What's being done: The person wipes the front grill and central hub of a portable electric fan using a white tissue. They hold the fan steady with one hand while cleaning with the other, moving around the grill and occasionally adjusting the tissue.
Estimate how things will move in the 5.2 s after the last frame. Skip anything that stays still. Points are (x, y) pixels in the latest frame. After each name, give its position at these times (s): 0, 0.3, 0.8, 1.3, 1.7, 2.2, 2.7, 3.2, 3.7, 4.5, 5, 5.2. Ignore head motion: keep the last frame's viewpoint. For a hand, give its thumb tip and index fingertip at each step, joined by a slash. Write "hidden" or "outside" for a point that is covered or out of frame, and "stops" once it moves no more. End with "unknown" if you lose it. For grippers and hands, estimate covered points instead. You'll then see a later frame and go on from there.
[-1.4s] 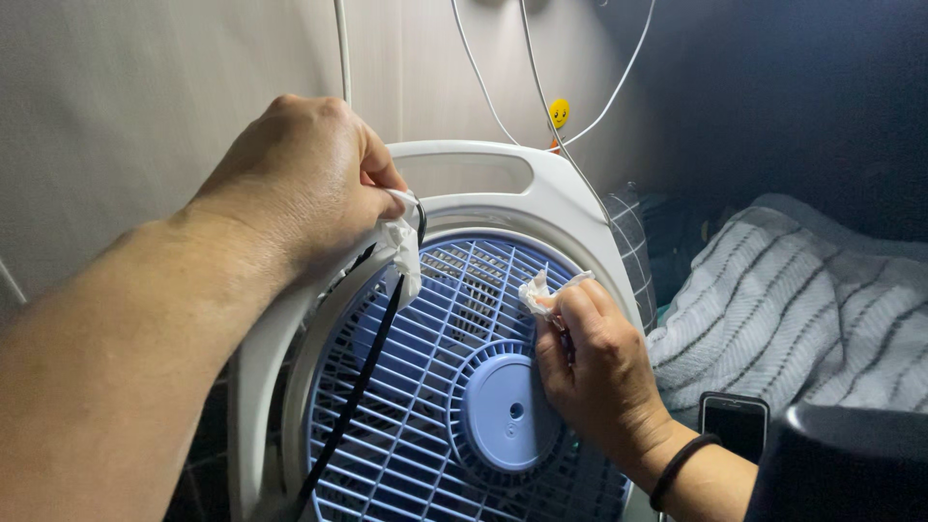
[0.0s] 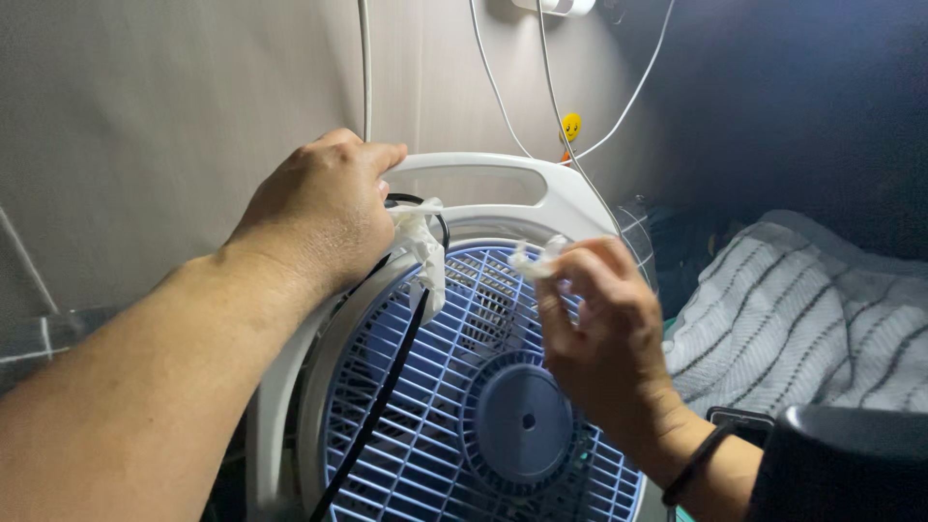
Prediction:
crumpled wad of white tissue: (536, 261) (506, 280) (526, 306) (505, 295) (506, 301) (508, 306) (497, 298) (500, 308) (500, 310) (498, 321) (486, 332) (485, 336)
right hand: (544, 285)/(549, 290) (521, 311)/(517, 306) (542, 311)/(543, 311) (522, 320)/(509, 314) (525, 326)/(517, 329) (526, 329)/(521, 336) (516, 313)/(503, 299) (515, 327)/(500, 316) (523, 314)/(504, 313) (516, 328)/(500, 323) (502, 353)/(481, 345) (501, 354)/(482, 351)

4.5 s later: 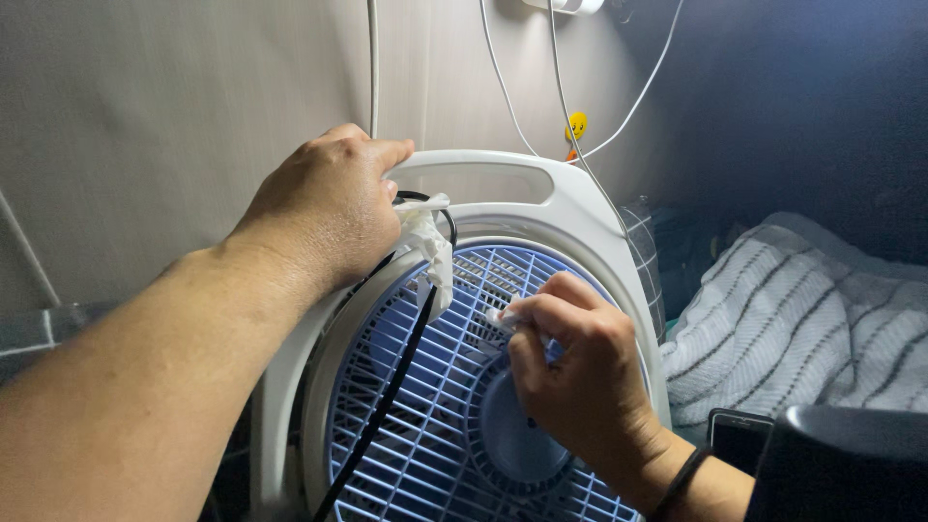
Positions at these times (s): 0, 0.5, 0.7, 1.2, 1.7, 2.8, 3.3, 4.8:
crumpled wad of white tissue: (503, 318) (492, 328) (490, 332) (474, 350) (448, 348) (434, 383) (413, 390) (433, 415)
right hand: (521, 324)/(505, 320) (507, 350)/(487, 341) (506, 351)/(487, 347) (491, 376)/(468, 374) (466, 386)/(433, 369) (458, 428)/(429, 410) (438, 440)/(415, 423) (453, 473)/(433, 452)

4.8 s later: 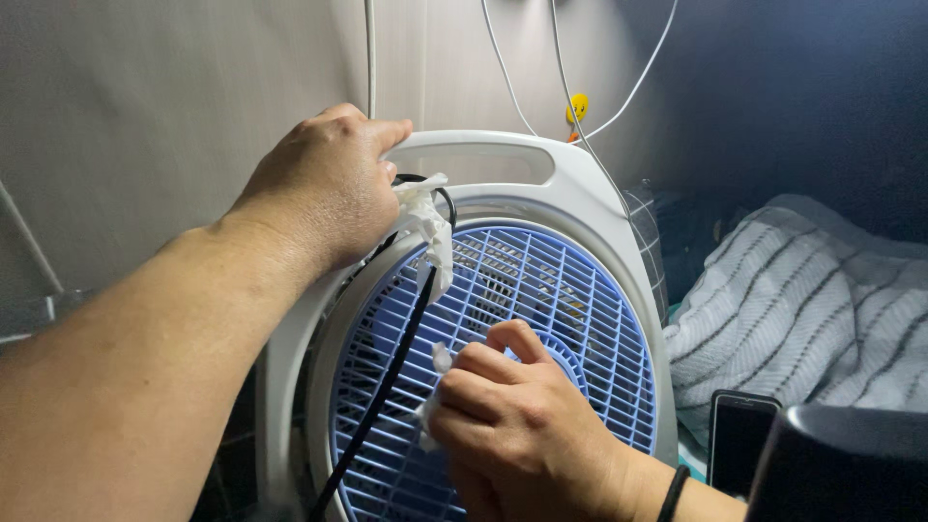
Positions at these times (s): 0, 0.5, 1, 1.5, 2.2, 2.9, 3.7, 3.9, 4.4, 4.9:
crumpled wad of white tissue: (434, 399) (479, 286) (477, 309) (508, 277) (538, 262) (559, 260) (583, 295) (589, 308) (601, 333) (607, 356)
right hand: (453, 456)/(434, 435) (495, 311)/(477, 295) (497, 334)/(477, 325) (525, 304)/(502, 290) (555, 280)/(536, 277) (575, 274)/(557, 270) (594, 303)/(593, 318) (598, 316)/(603, 334) (609, 335)/(631, 363) (621, 358)/(638, 380)

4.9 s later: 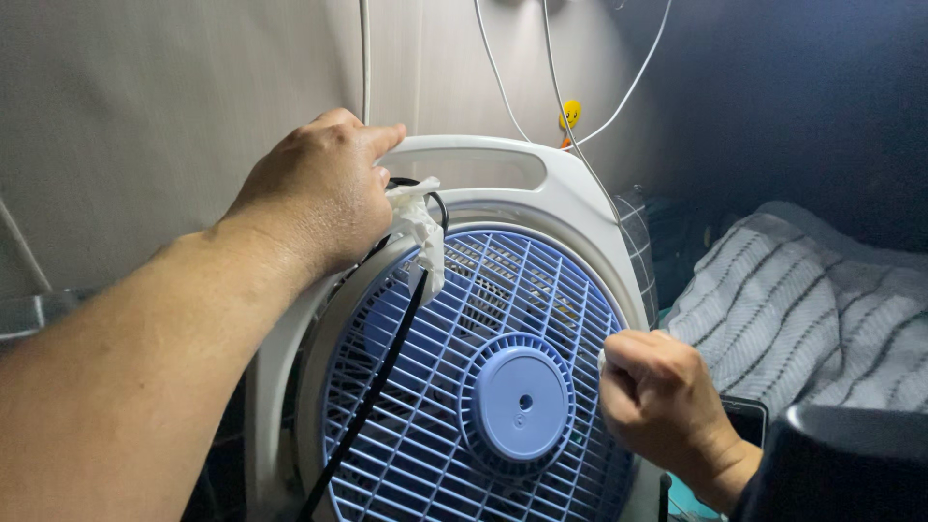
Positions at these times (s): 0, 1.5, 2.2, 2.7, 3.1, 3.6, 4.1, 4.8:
crumpled wad of white tissue: (602, 360) (512, 171) (554, 182) (526, 182) (569, 188) (478, 176) (566, 210) (478, 172)
right hand: (616, 362)/(633, 383) (492, 186)/(491, 181) (566, 186)/(555, 175) (540, 194)/(533, 195) (571, 208)/(563, 197) (485, 195)/(474, 185) (567, 215)/(562, 207) (479, 195)/(472, 187)

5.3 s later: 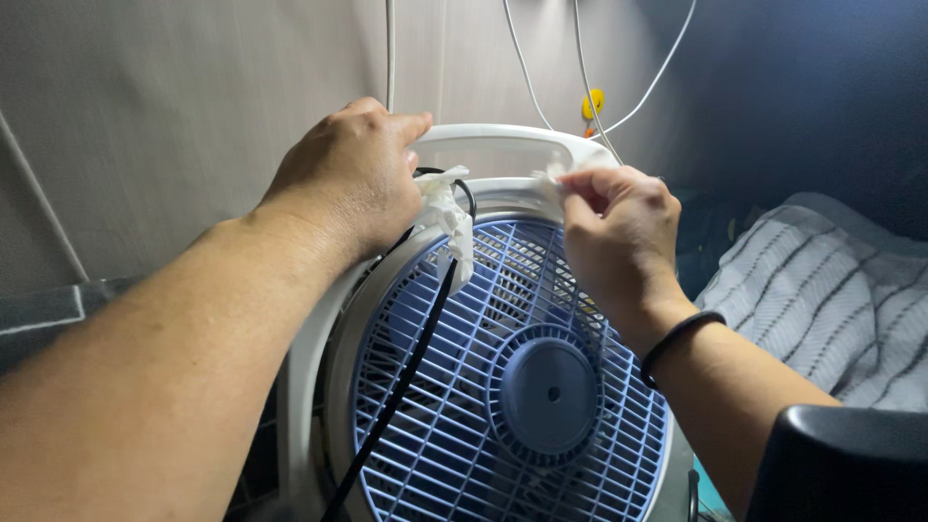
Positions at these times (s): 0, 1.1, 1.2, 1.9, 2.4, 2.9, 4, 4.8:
crumpled wad of white tissue: (551, 180) (510, 188) (497, 182) (407, 136) (461, 135) (382, 151) (455, 133) (414, 138)
left hand: (409, 151)/(421, 124) (480, 189)/(498, 187) (473, 187)/(487, 182) (407, 150)/(397, 128) (454, 141)/(447, 130) (380, 161)/(364, 147) (435, 156)/(447, 124) (406, 151)/(402, 132)
right hand: (569, 190)/(557, 185) (565, 253)/(565, 234) (567, 257)/(566, 236) (570, 256)/(566, 236) (571, 260)/(564, 235) (575, 264)/(566, 239) (528, 359)/(520, 270) (529, 363)/(517, 274)

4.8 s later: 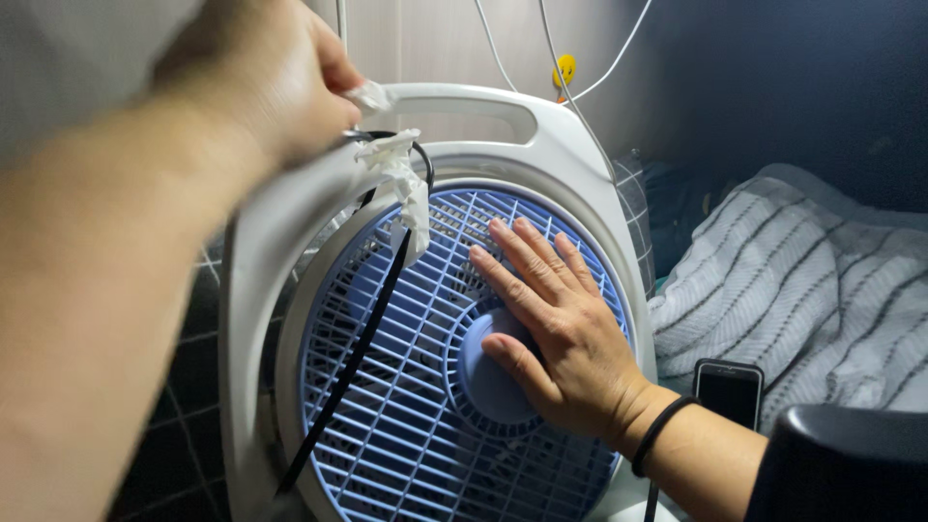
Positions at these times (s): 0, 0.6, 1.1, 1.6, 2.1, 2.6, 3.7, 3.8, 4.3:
crumpled wad of white tissue: (368, 99) (369, 96) (365, 96) (307, 104) (310, 102) (338, 91) (361, 112) (376, 103) (342, 110)
left hand: (360, 113)/(356, 92) (367, 115)/(352, 90) (355, 108)/(344, 94) (297, 111)/(270, 99) (314, 113)/(287, 101) (339, 108)/(309, 98) (323, 113)/(332, 133) (343, 117)/(353, 132) (320, 105)/(323, 112)

